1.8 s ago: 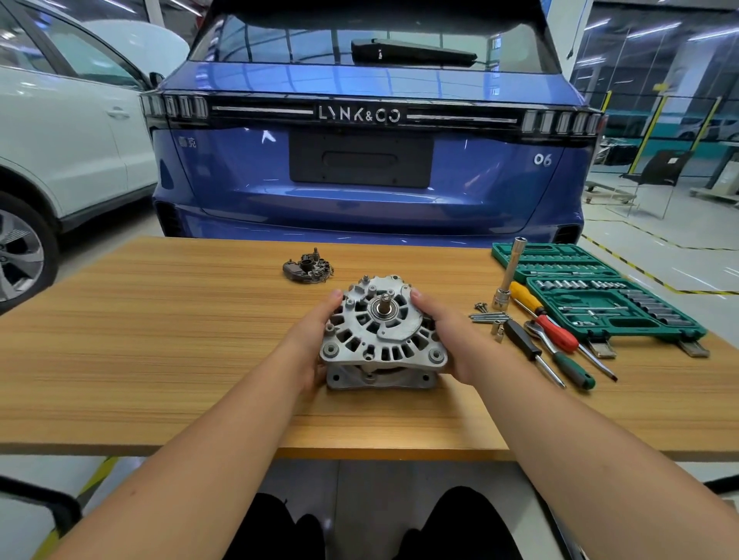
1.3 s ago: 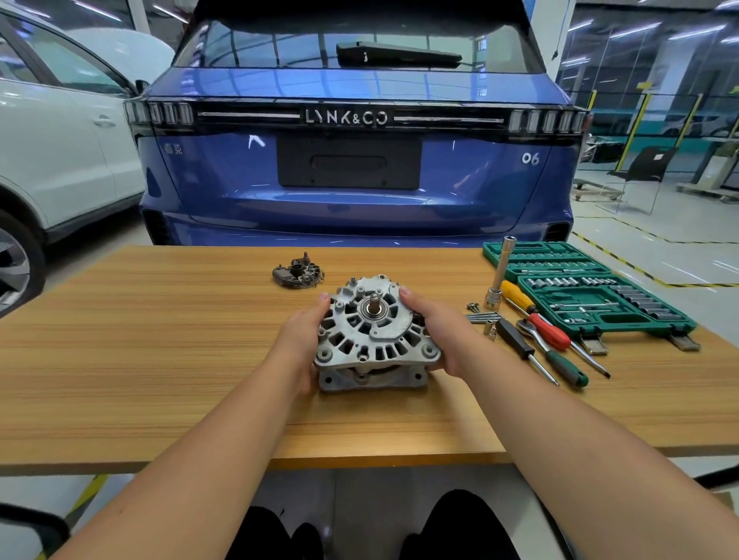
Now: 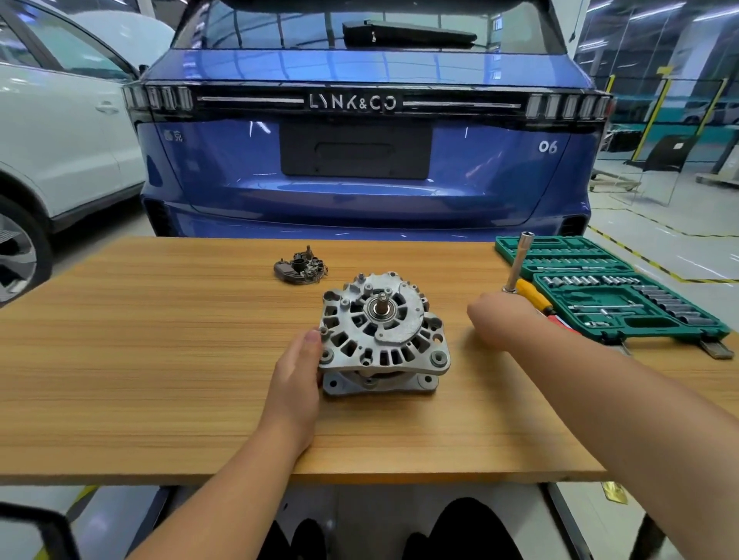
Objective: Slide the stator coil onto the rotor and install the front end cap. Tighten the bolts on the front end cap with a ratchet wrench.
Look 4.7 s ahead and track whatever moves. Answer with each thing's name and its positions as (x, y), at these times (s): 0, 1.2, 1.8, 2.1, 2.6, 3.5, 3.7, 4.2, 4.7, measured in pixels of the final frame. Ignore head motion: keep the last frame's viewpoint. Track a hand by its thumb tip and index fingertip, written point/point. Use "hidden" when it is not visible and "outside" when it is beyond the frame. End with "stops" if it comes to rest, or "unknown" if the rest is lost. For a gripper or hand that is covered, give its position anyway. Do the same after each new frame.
silver alternator: (382, 333) (381, 334) (382, 334) (381, 336) (366, 335) (367, 335) (366, 336) (380, 335) (369, 335)
long steel bolt: hidden (448, 335) (460, 319) (431, 307) (364, 372) (357, 391) (355, 394) (348, 379) (348, 379)
left hand: (317, 328)/(336, 325) (313, 327)/(338, 325) (322, 332)/(336, 329) (314, 331)/(326, 324) (321, 334)/(342, 330) (329, 337)/(339, 328) (332, 337)/(344, 328) (338, 339)/(348, 326) (302, 326)/(313, 323)
right hand: (489, 327)/(482, 323) (462, 333)/(445, 331) (464, 303)/(462, 304) (434, 272)/(434, 278) (372, 337)/(365, 337) (369, 353)/(364, 358) (368, 351)/(365, 358) (482, 306)/(471, 301) (484, 327)/(479, 324)

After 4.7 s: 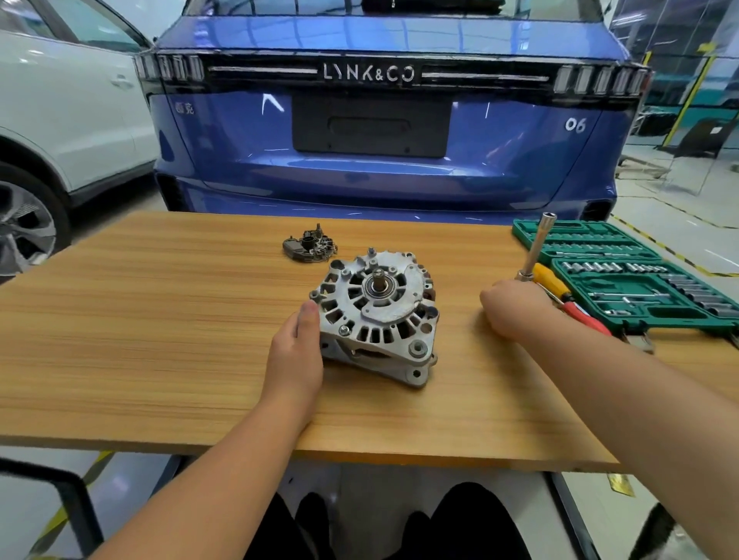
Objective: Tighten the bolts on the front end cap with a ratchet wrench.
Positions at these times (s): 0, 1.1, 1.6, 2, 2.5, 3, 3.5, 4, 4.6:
long steel bolt: hidden (460, 282) (445, 296) (440, 302) (437, 302) (433, 302) (436, 300) (440, 303) (440, 294)
left hand: (307, 301)/(320, 300) (325, 308)/(331, 310) (339, 320)/(337, 314) (339, 321)/(346, 316) (339, 320)/(350, 320) (341, 321)/(352, 321) (346, 320)/(348, 309) (349, 321)/(353, 311) (318, 300)/(331, 297)
right hand: (496, 312)/(491, 308) (457, 261)/(457, 245) (440, 289)/(444, 288) (436, 292)/(440, 293) (440, 287)/(431, 282) (434, 302)/(437, 303) (441, 299)/(437, 302) (440, 300)/(439, 305) (517, 294)/(515, 296)

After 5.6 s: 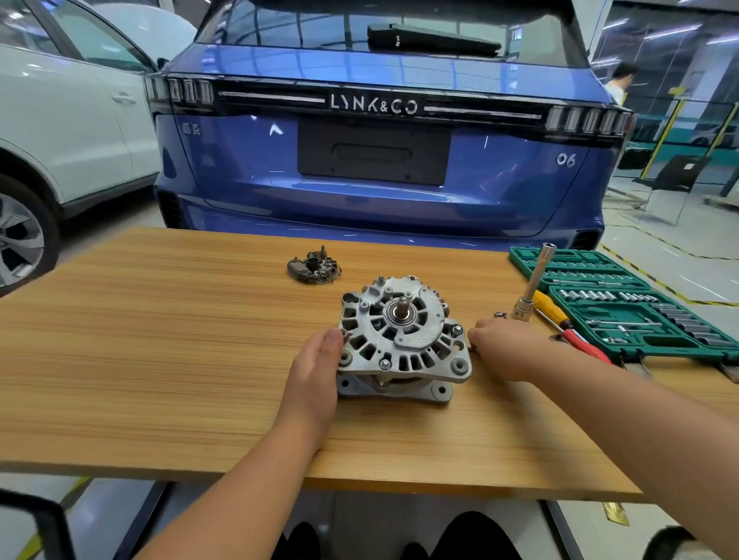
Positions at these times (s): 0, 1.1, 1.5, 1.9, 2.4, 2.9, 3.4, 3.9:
silver alternator: (400, 338) (395, 353) (395, 354) (392, 356) (393, 349) (400, 343) (405, 338) (395, 337)
long steel bolt: (472, 348) (371, 299) (368, 302) (369, 297) (365, 305) (366, 312) (347, 298) (347, 298)
left hand: (338, 327)/(353, 324) (385, 365)/(357, 326) (389, 366)/(354, 327) (390, 367)/(360, 330) (386, 364)/(359, 329) (398, 354)/(372, 331) (367, 360)/(364, 317) (340, 325)/(348, 319)
right hand: (484, 350)/(476, 346) (371, 289)/(365, 294) (378, 295)/(369, 302) (362, 294)/(351, 283) (359, 309)/(358, 299) (378, 318)/(364, 314) (498, 307)/(488, 305) (497, 331)/(491, 331)

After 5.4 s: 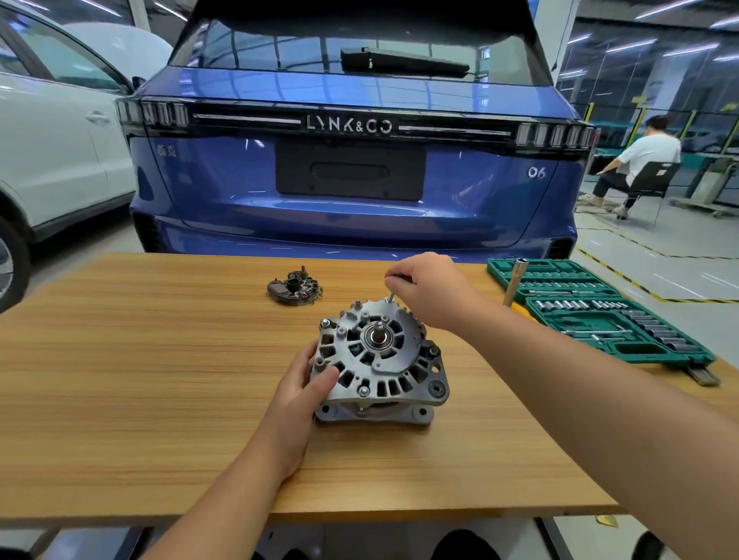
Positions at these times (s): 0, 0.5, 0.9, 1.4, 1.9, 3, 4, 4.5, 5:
silver alternator: (379, 360) (377, 360) (378, 359) (376, 360) (377, 361) (384, 410) (378, 362) stops
long steel bolt: (393, 293) (392, 299) (390, 298) (392, 298) (391, 297) (421, 375) (389, 299) (392, 286) (392, 286)
left hand: (346, 371)/(330, 339) (343, 374)/(332, 337) (342, 371)/(325, 327) (337, 365)/(329, 325) (348, 363)/(350, 340) (359, 479)/(334, 355) (340, 375)/(352, 355) (333, 342)/(350, 353) (331, 349)/(349, 358)
right hand: (392, 274)/(392, 288) (383, 298)/(385, 312) (382, 293)/(382, 316) (385, 292)/(382, 316) (383, 295)/(377, 324) (409, 375)/(392, 321) (380, 295)/(379, 324) (412, 316)/(399, 337) (406, 337)/(391, 345)

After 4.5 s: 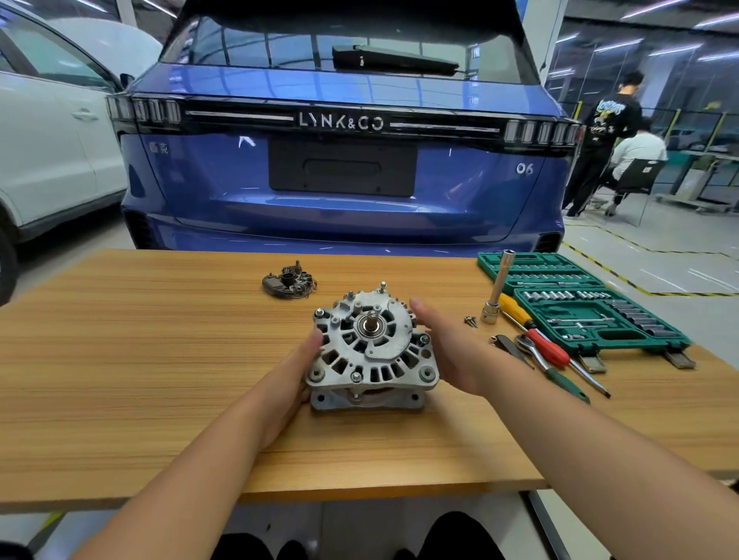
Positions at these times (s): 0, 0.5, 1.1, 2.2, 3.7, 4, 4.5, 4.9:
silver alternator: (371, 350) (370, 351) (377, 329) stops
black-handled socket driver: (512, 350) (512, 350) (512, 350) (511, 347) (514, 346) (532, 344) (498, 342) (485, 350)
small steel socket: hidden (492, 350) (492, 350) (492, 350) (490, 357) (469, 392) (464, 411) (463, 413)
left hand: (329, 329)/(344, 341) (327, 337)/(344, 345) (339, 313)/(349, 325) (481, 351)/(462, 335) (492, 361)/(492, 350) (476, 394)/(471, 381) (477, 415)/(465, 410) (474, 413)/(463, 406)
right hand: (404, 304)/(391, 326) (398, 324)/(384, 333) (402, 303)/(391, 318) (514, 374)/(511, 354) (524, 376)/(518, 352) (530, 368)/(539, 337) (477, 328)/(485, 323) (462, 344)/(469, 340)

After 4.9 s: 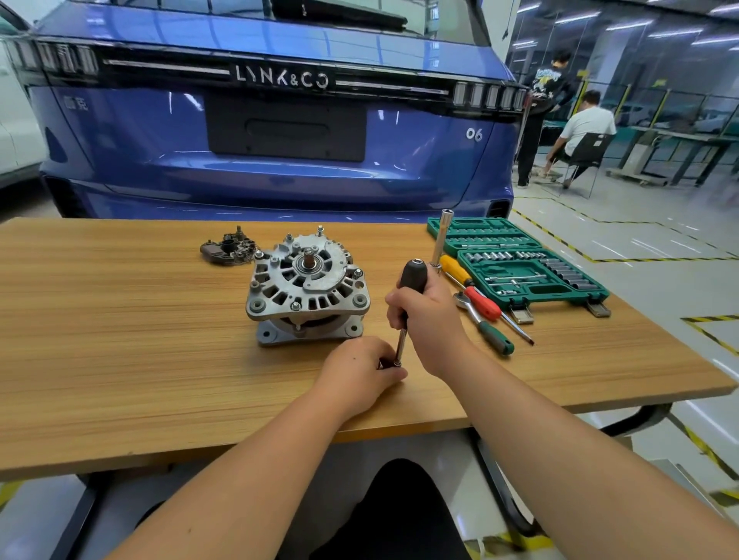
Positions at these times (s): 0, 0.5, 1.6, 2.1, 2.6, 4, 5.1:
black-handled socket driver: (409, 300) (411, 300) (401, 302) (394, 304) (365, 312) stops
green-handled ratchet wrench: (486, 327) (486, 327) (488, 336) (478, 313) (439, 289) (438, 278) (431, 278)
left hand: (406, 364)/(397, 359) (407, 365)/(400, 362) (405, 348)/(399, 357) (399, 349)/(390, 361) (373, 357)/(362, 373) (364, 362)/(365, 360) (364, 362)/(365, 364)
right hand: (389, 296)/(396, 293) (392, 307)/(400, 298) (465, 305)/(468, 306) (470, 330)/(481, 305) (421, 284)/(400, 226) (399, 277)/(359, 247) (394, 285)/(352, 250)

